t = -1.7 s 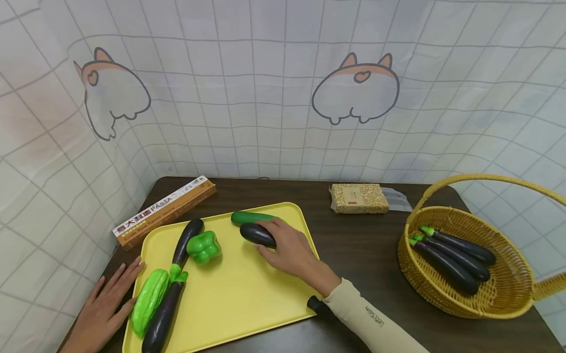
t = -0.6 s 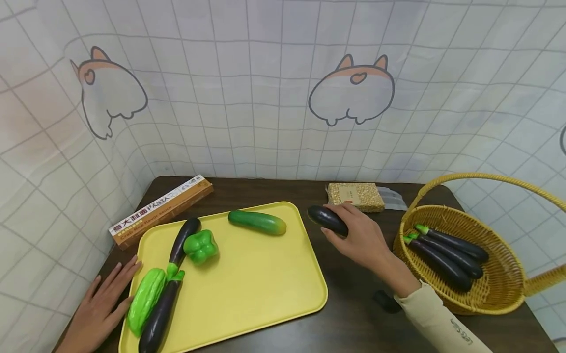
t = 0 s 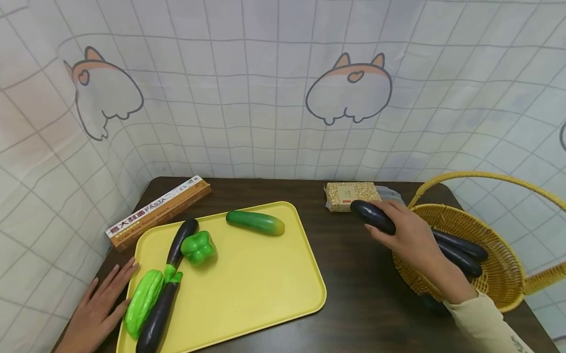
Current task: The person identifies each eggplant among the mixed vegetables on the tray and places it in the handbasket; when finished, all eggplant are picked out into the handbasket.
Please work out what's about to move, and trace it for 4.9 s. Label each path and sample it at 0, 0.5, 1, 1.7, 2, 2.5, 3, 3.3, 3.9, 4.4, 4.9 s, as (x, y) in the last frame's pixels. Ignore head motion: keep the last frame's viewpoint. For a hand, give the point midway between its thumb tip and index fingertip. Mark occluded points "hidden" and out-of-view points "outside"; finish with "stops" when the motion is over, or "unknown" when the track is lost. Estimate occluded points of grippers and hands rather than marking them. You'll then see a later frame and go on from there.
dark purple eggplant: (382, 223) (418, 227) (437, 239) (432, 251) (432, 253) (428, 266) stops
right hand: (364, 214) (397, 219) (416, 231) (411, 242) (408, 244) (408, 245) (401, 240) (380, 236) (298, 225) (248, 224) (217, 224)

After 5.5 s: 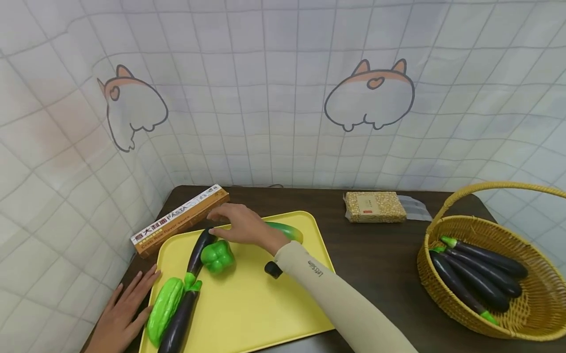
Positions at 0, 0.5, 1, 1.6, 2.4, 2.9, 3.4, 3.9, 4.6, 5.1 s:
dark purple eggplant: (199, 253) (199, 253) (199, 253) (202, 259) (212, 243) (230, 238) (257, 227) (292, 225) (380, 227) (444, 237)
green bell pepper: (217, 257) (217, 257) (215, 271) stops
right hand: (212, 224) (207, 229) (202, 241) (209, 250) (220, 241) (236, 236) (261, 227) (294, 224) (376, 226) (434, 236)

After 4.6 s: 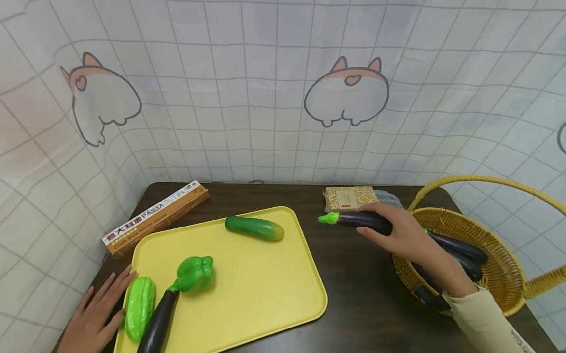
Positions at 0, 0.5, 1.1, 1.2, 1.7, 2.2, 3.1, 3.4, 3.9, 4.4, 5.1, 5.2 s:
dark purple eggplant: (357, 220) (416, 228) (444, 246) (444, 246) (444, 255) (444, 253) (450, 256) stops
right hand: (353, 219) (407, 228) (436, 245) (437, 247) (438, 255) (438, 243) (328, 240) (292, 259) (244, 283) (196, 303) (162, 324) (160, 325)

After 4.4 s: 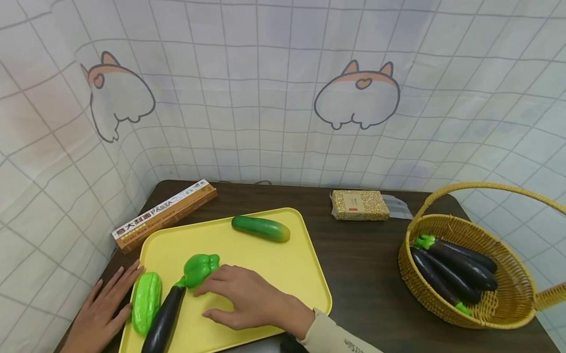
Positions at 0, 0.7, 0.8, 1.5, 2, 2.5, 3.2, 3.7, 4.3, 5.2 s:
dark purple eggplant: (164, 318) (164, 318) (161, 325) (177, 328) (186, 332) (202, 317) (273, 279) (320, 254) (391, 241) (451, 252)
green bell pepper: (200, 268) (200, 268) (201, 266) (215, 264) (242, 254) stops
right hand: (203, 299) (168, 319) (167, 320) (175, 328) (182, 332) (199, 316) (261, 280) (305, 252) (371, 236) (430, 244)

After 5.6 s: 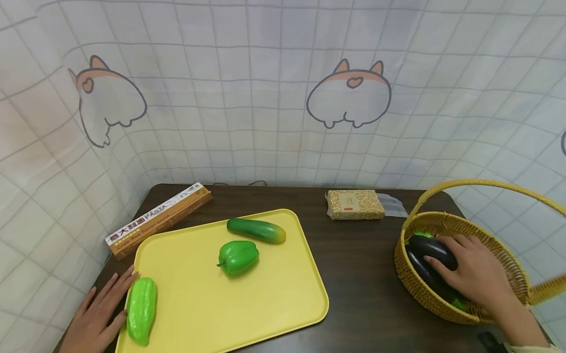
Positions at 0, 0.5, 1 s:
left hand: (142, 284) (140, 285) (133, 276)

